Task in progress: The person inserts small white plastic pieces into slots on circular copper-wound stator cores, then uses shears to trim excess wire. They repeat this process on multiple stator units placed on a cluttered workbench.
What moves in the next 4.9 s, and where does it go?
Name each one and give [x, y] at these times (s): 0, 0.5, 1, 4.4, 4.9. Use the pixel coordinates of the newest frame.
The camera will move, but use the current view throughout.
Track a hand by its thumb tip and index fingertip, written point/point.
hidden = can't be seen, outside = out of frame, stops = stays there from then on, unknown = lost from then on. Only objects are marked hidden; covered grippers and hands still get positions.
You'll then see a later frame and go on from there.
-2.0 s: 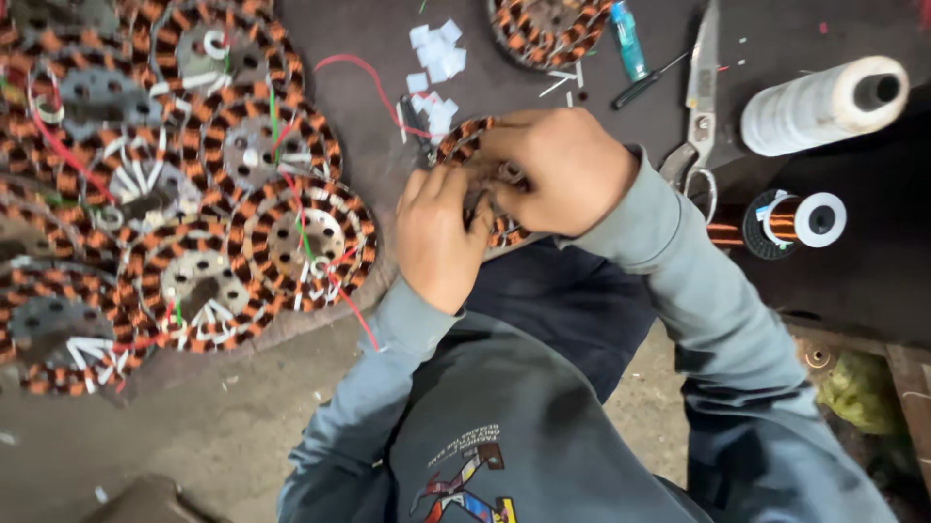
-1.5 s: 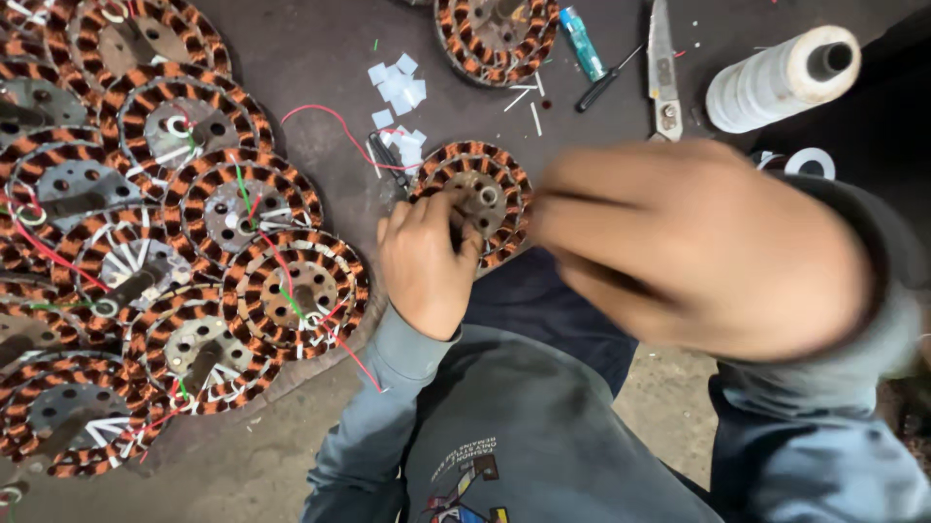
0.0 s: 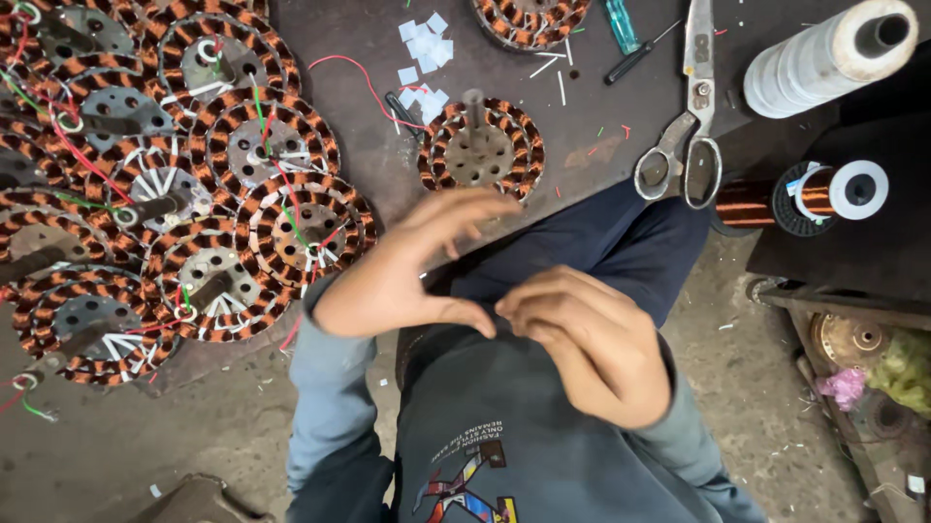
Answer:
large metal shears: [700, 96] [700, 96] [700, 96] [635, 294] [647, 306]
left hand: [499, 312]/[506, 218] [497, 240]/[505, 230] [447, 336]/[443, 270] unknown
right hand: [534, 327]/[526, 319] [751, 347]/[752, 323] [557, 85]/[584, 78] [656, 346]/[627, 368] [700, 375]/[630, 371]

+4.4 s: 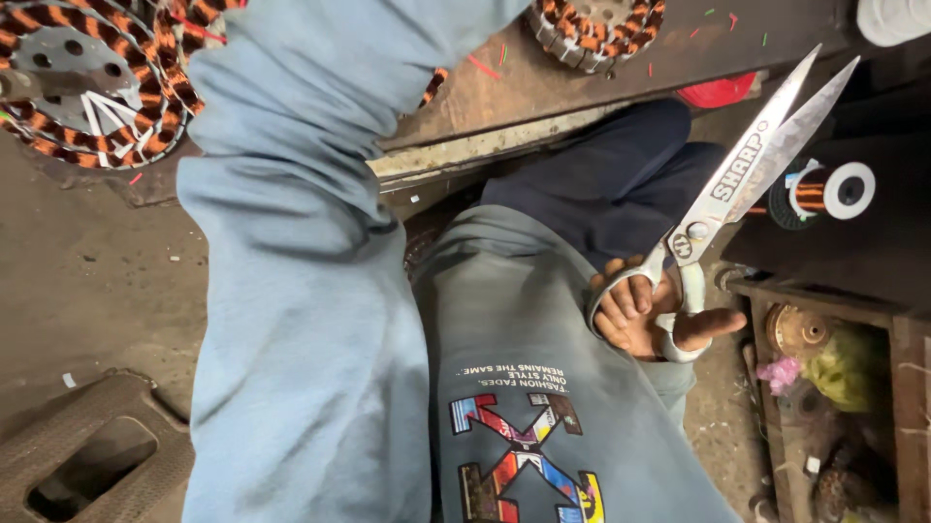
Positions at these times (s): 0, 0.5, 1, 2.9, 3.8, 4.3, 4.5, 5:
copper-wound stator with shaft: [596, 20] [596, 20] [596, 20] [596, 20] [596, 20] [596, 20] [592, 20] outside
large metal shears: [695, 235] [692, 252] [691, 279] hidden hidden [888, 52] outside outside
right hand: [681, 304]/[644, 321] [718, 340]/[643, 326] [701, 355]/[623, 336] [779, 270]/[921, 252] [839, 237]/[891, 259] [771, 101]/[763, 114] [762, 70]/[794, 73] outside

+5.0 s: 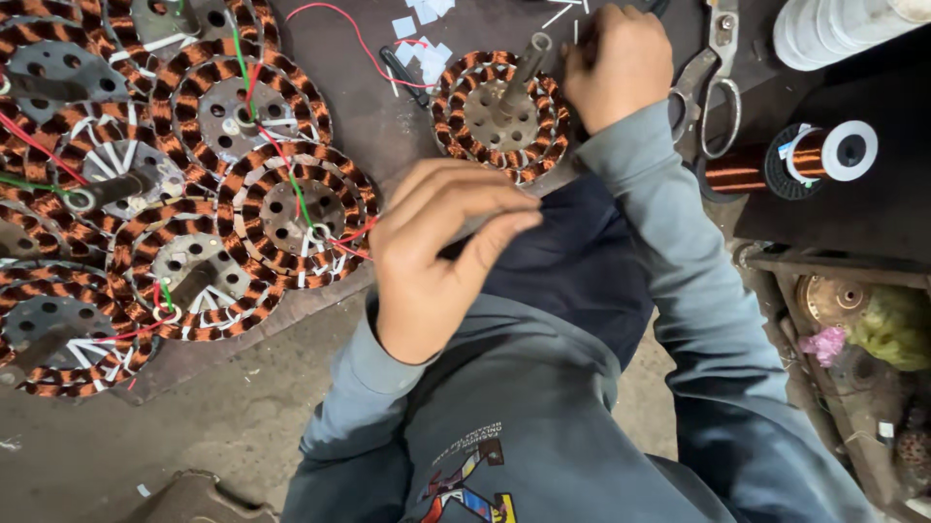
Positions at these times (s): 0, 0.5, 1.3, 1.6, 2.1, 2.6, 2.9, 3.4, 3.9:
small white plastic sleeve: [576, 30] [620, 41] [675, 226] [677, 225] [639, 224] [618, 223] [601, 220] [521, 196] hidden
left hand: [530, 218]/[519, 200] [559, 240]/[560, 219] [592, 234]/[590, 201] [594, 236]/[592, 205] [599, 236]/[582, 195] [567, 225]/[558, 198] [570, 233]/[562, 199] [523, 212]/[515, 159] [529, 193]/[525, 173]
right hand: [578, 50]/[596, 41] [630, 70]/[653, 54] [658, 230]/[690, 224] [657, 225]/[692, 222] [627, 227]/[660, 226] [608, 232]/[639, 219] [592, 228]/[619, 212] [606, 243]/[628, 242] [537, 210]/[552, 175]

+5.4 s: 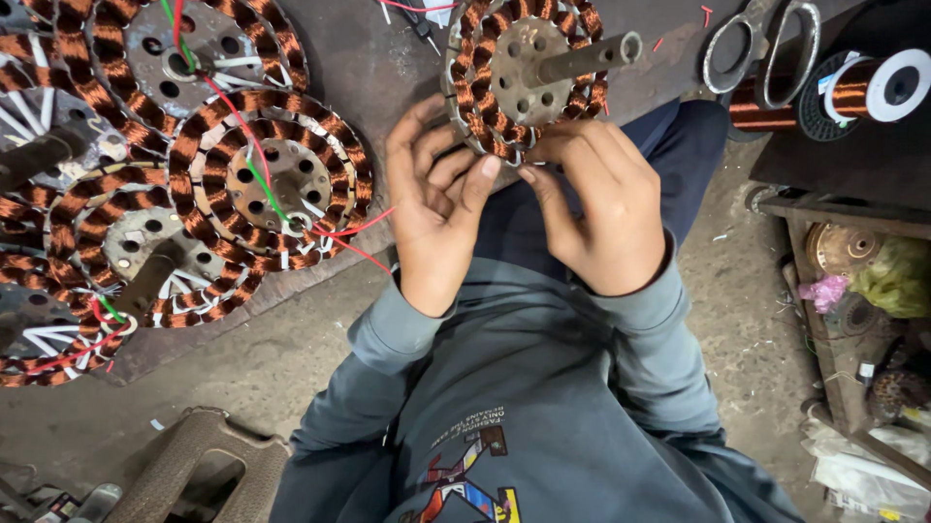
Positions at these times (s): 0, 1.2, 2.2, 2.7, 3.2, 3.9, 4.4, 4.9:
copper-wound stator with shaft: [527, 73] [529, 73] [528, 71] [529, 72] [522, 78] [530, 99] [546, 83] [552, 87]
small white plastic sleeve: hidden hidden hidden hidden hidden hidden [663, 86] [671, 126]
left hand: [490, 167]/[430, 105] [495, 168]/[439, 114] [495, 168]/[440, 111] [493, 164]/[436, 103] [488, 178]/[435, 125] [550, 192]/[536, 158] [571, 158]/[556, 149] [624, 168]/[591, 138]
right hand: [526, 170]/[538, 152] [535, 178]/[540, 158] [531, 178]/[530, 157] [585, 155]/[590, 140] outside [662, 2]/outside [658, 111]/[686, 80] [659, 141]/[682, 130]

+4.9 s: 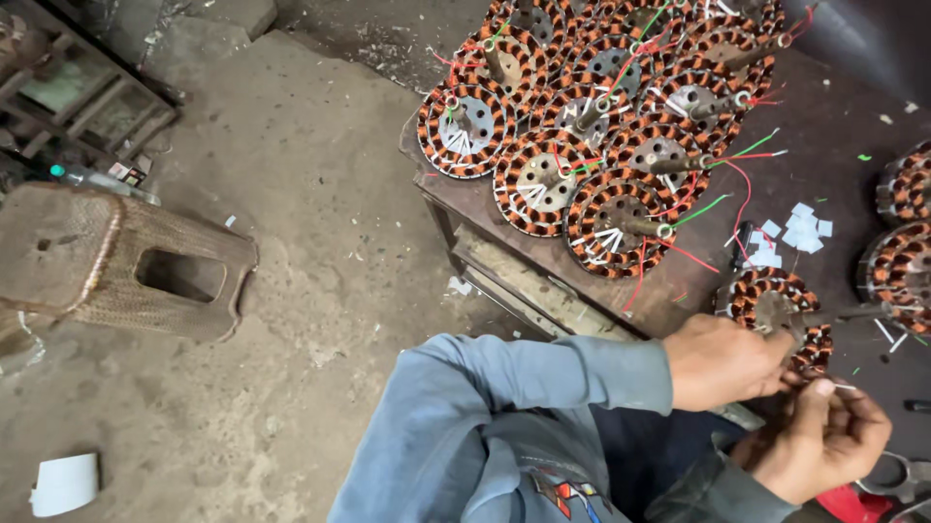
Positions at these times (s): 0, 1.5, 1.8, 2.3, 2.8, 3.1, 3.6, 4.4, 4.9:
small white plastic sleeve: [841, 386] [908, 464] [915, 474] [904, 460] [914, 460] [907, 452] [904, 470] [894, 485] [891, 484]
left hand: [783, 390]/[773, 357] [848, 430]/[864, 414] [844, 433]/[862, 418] [849, 432]/[865, 416] [860, 430]/[878, 412] [859, 425]/[885, 407] [859, 436]/[878, 423] [852, 443]/[873, 434] [854, 444]/[872, 434]
right hand: [825, 389]/[846, 395] [871, 454]/[922, 470] [874, 462]/[913, 482] [875, 449]/[914, 472] [899, 444]/outside [889, 442]/[927, 459] [885, 461]/[930, 483] [869, 475]/[916, 501] [869, 475]/[909, 498]

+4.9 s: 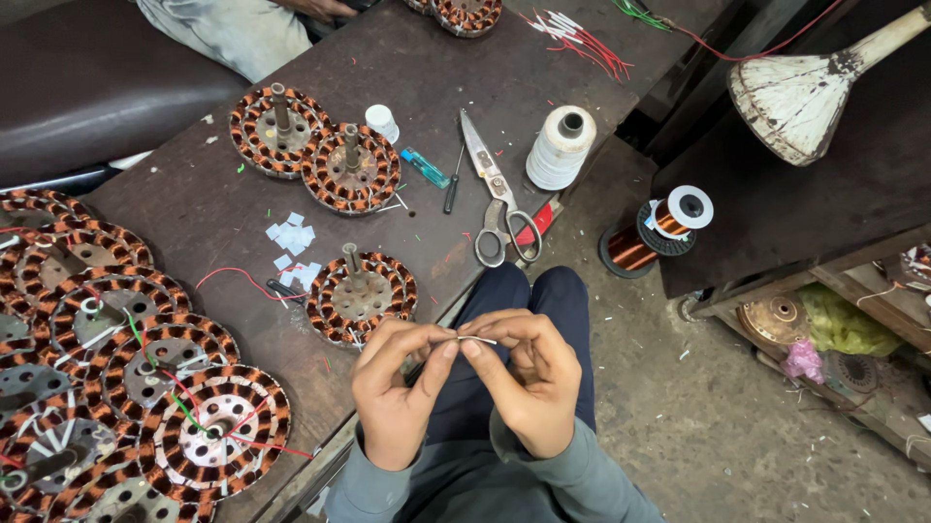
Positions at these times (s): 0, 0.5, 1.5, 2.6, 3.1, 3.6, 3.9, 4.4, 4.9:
small white plastic sleeve: [479, 340] [476, 344] [470, 345] [486, 320] [484, 321] [480, 324] [482, 324] [480, 324] [471, 337]
left hand: [451, 347]/[443, 334] [452, 347]/[443, 336] [448, 349]/[439, 333] [435, 338]/[424, 325] [436, 336]/[425, 322] [438, 339]/[427, 325] [439, 340]/[428, 327] [439, 338]/[430, 325] [429, 343]/[431, 310]
right hand: [473, 350]/[487, 335] [471, 354]/[480, 340] [464, 353]/[474, 341] [487, 325]/[500, 312] [484, 326]/[501, 318] [482, 330]/[500, 320] [482, 330]/[498, 319] [478, 332]/[499, 326] [465, 345]/[476, 333]

